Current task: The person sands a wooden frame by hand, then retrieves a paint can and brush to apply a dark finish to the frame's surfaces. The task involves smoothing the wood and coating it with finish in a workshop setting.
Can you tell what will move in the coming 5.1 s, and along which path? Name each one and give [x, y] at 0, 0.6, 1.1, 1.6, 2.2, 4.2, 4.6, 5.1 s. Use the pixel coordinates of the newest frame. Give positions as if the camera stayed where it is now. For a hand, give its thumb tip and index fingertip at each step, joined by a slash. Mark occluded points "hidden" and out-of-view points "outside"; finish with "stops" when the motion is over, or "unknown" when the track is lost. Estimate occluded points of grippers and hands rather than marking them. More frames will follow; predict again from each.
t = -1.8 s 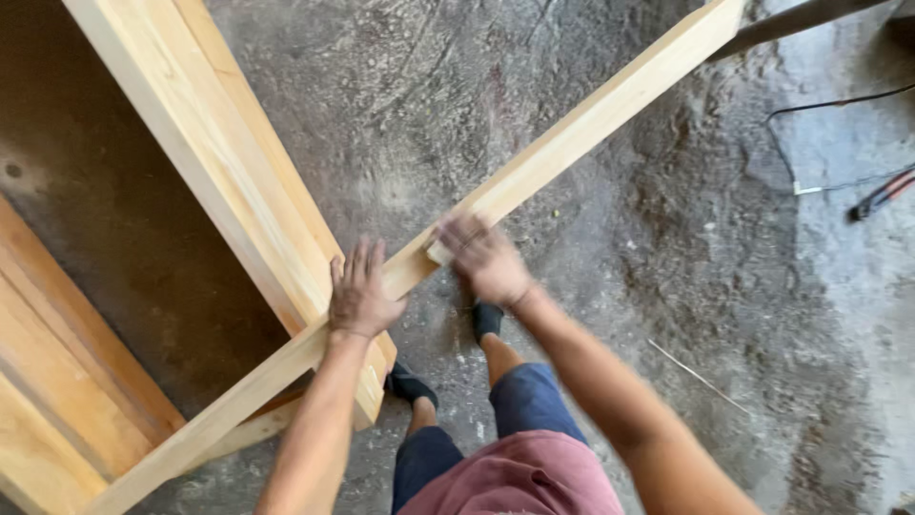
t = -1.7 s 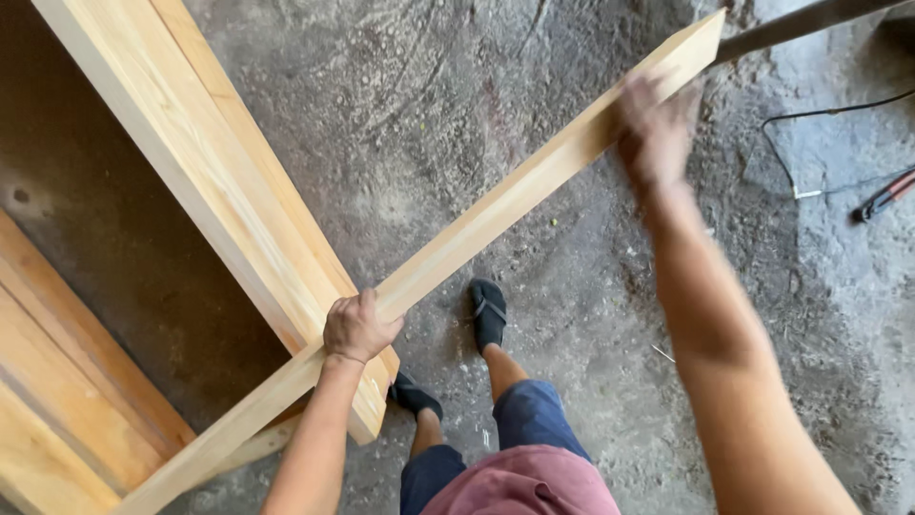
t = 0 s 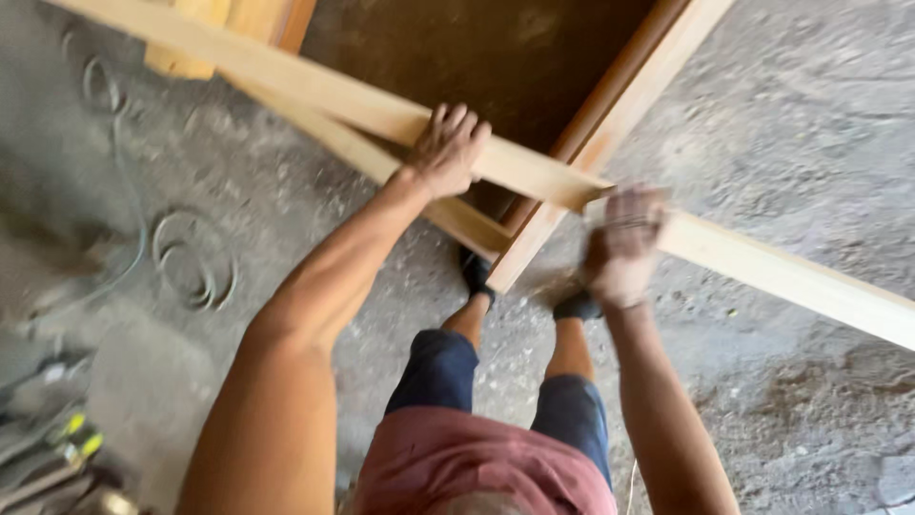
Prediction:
long pale wooden plank: [500, 163] [442, 145] [448, 133] [449, 133] [466, 142] [463, 158] [460, 143] [447, 149]
folded piece of sandpaper: [618, 207] [465, 163] [504, 164] [589, 195] [569, 170] [389, 127] [256, 51] [310, 101]
left hand: [481, 166]/[486, 138] [438, 86]/[421, 67] [445, 80]/[427, 65] [445, 78]/[425, 61] [439, 85]/[422, 66] [403, 130]/[390, 103] [292, 64]/[293, 49] [315, 131]/[321, 117]
right hand: [637, 232]/[651, 194] [493, 199]/[489, 148] [519, 198]/[519, 152] [605, 216]/[607, 185] [569, 192]/[570, 151] [507, 112]/[511, 113] [517, 121]/[522, 122] [523, 123]/[527, 139]

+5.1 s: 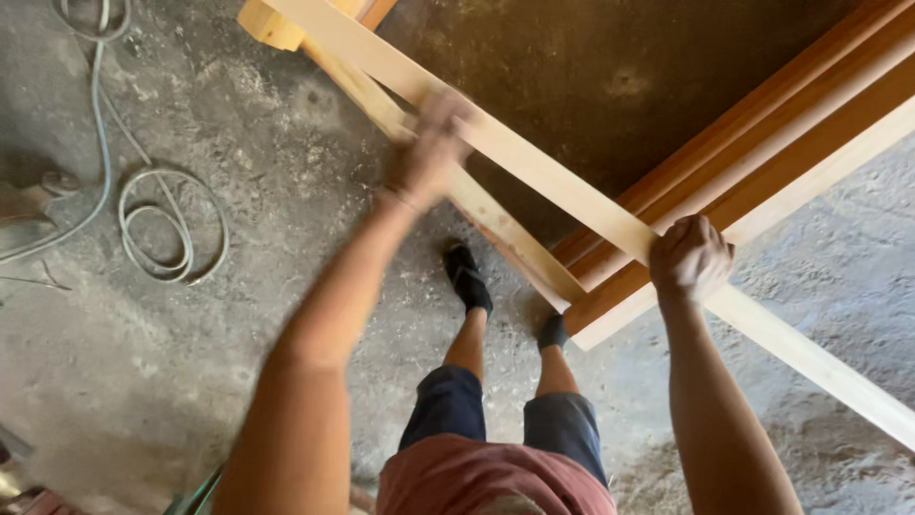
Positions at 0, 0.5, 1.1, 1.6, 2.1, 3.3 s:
long pale wooden plank: [586, 205] [594, 190] [592, 183] [603, 193] [512, 139] [454, 90]
folded piece of sandpaper: [446, 112] [551, 149] [490, 104] [506, 116] hidden outside
left hand: [444, 145]/[449, 130] [555, 183]/[565, 162] [512, 141]/[514, 140] [511, 136]/[523, 107] outside outside
right hand: [690, 210]/[682, 224] [691, 218]/[684, 228] [696, 224]/[685, 226] [698, 219]/[687, 225] [449, 65]/[459, 79] [465, 43]/[461, 74]

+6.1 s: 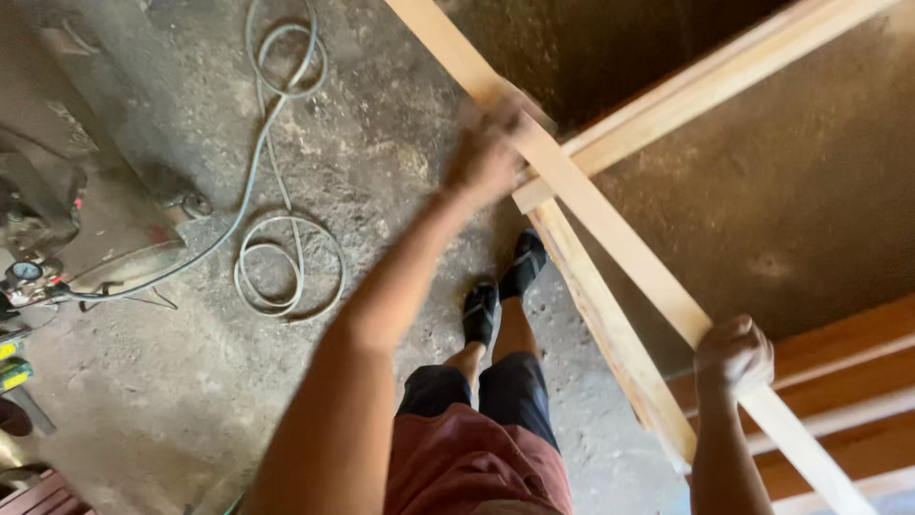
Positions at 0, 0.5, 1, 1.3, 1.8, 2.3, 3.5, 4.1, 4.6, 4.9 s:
long pale wooden plank: [686, 318] [676, 294] [592, 199] [561, 162] [560, 174] [571, 180] [570, 171] [570, 173] [690, 292] [708, 299]
folded piece of sandpaper: [512, 112] [575, 184] [452, 45] outside outside outside outside outside [524, 148] [603, 217]
left hand: [529, 139]/[539, 139] [559, 182]/[585, 174] outside outside outside outside outside [391, 9]/outside [531, 173]/[547, 161] [583, 240]/[598, 235]
right hand: [721, 309]/[748, 308] [700, 295]/[741, 285] [466, 98]/[510, 70] [470, 91]/[504, 83] [466, 100]/[502, 85] [473, 100]/[505, 88] [462, 85]/[502, 72] [460, 95]/[494, 76] [570, 238]/[648, 202] [649, 256]/[688, 258]

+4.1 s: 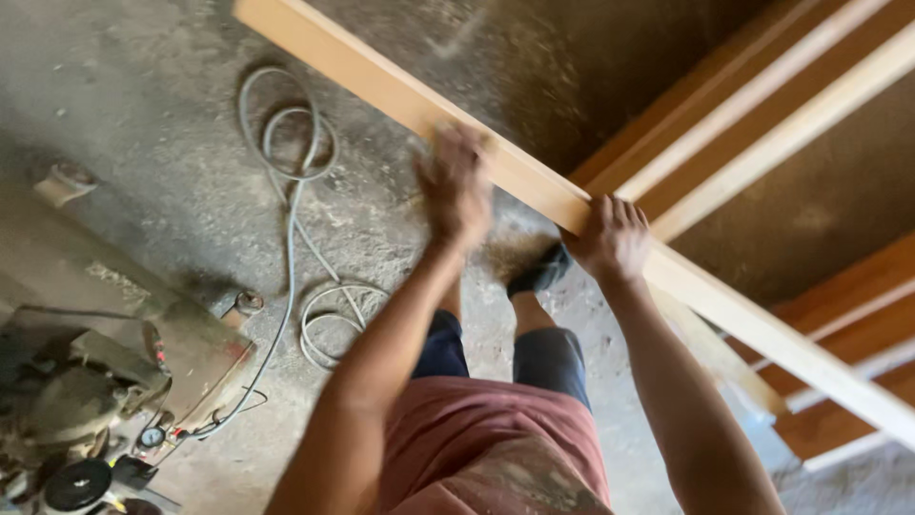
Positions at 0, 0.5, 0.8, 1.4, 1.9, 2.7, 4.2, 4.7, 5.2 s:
long pale wooden plank: [701, 293] [823, 360] [815, 330] [778, 294] [733, 268] [678, 228] [704, 271] stops
folded piece of sandpaper: [465, 146] [634, 258] [730, 316] [575, 154] [495, 99] hidden [539, 195] [731, 249] [531, 134]
left hand: [481, 162]/[477, 132] [645, 277]/[660, 266] [717, 341]/[729, 332] [599, 171]/[602, 141] [504, 120]/[514, 113] unknown
right hand: [562, 222]/[596, 202] [689, 322]/[765, 286] [749, 302]/[786, 297] [777, 240]/[778, 240] [780, 247]/[772, 244] [611, 133]/[614, 147] [610, 182]/[594, 154] [724, 248]/[729, 233] [525, 166]/[532, 129]

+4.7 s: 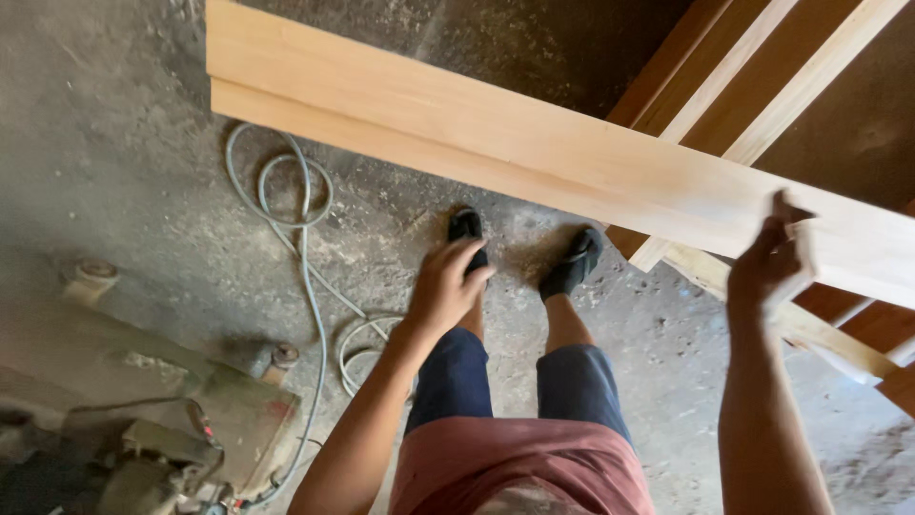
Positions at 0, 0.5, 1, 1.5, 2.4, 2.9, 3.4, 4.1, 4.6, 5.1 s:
long pale wooden plank: [743, 212] [743, 212] [743, 212] [743, 212] [752, 250] [724, 239] [722, 231] [736, 236] [758, 220] [740, 226]
folded piece of sandpaper: [788, 212] [515, 132] [584, 154] [831, 211] outside outside outside outside outside outside
left hand: [492, 268]/[481, 242] [424, 181]/[415, 156] [583, 240]/[577, 206] [755, 167]/[756, 141] [866, 161]/[828, 145] [861, 163]/[814, 153] [872, 165]/[818, 162] [851, 158]/[806, 155] [856, 151]/[831, 137] outside
right hand: [779, 212]/[781, 193] [517, 169]/[514, 128] [585, 185]/[602, 150] [791, 220]/[830, 190] outside outside outside outside outside outside

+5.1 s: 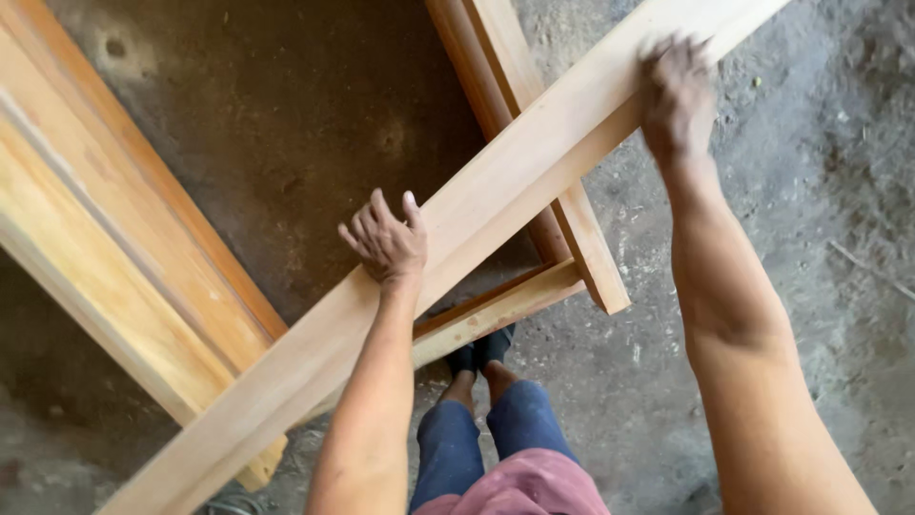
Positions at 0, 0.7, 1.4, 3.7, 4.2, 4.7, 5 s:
long pale wooden plank: [457, 226] [472, 211] [551, 136] [540, 151] [621, 86] [691, 18] [699, 19]
folded piece of sandpaper: [672, 60] [575, 96] outside [660, 37] outside outside outside
left hand: [409, 192]/[378, 186] [397, 201]/[373, 192] [544, 65]/[495, 55] [543, 75]/[496, 63] [557, 61]/[523, 45] outside outside
right hand: [629, 82]/[631, 66] [568, 119]/[577, 70] [716, 6]/outside [676, 49]/[665, 3] outside outside outside

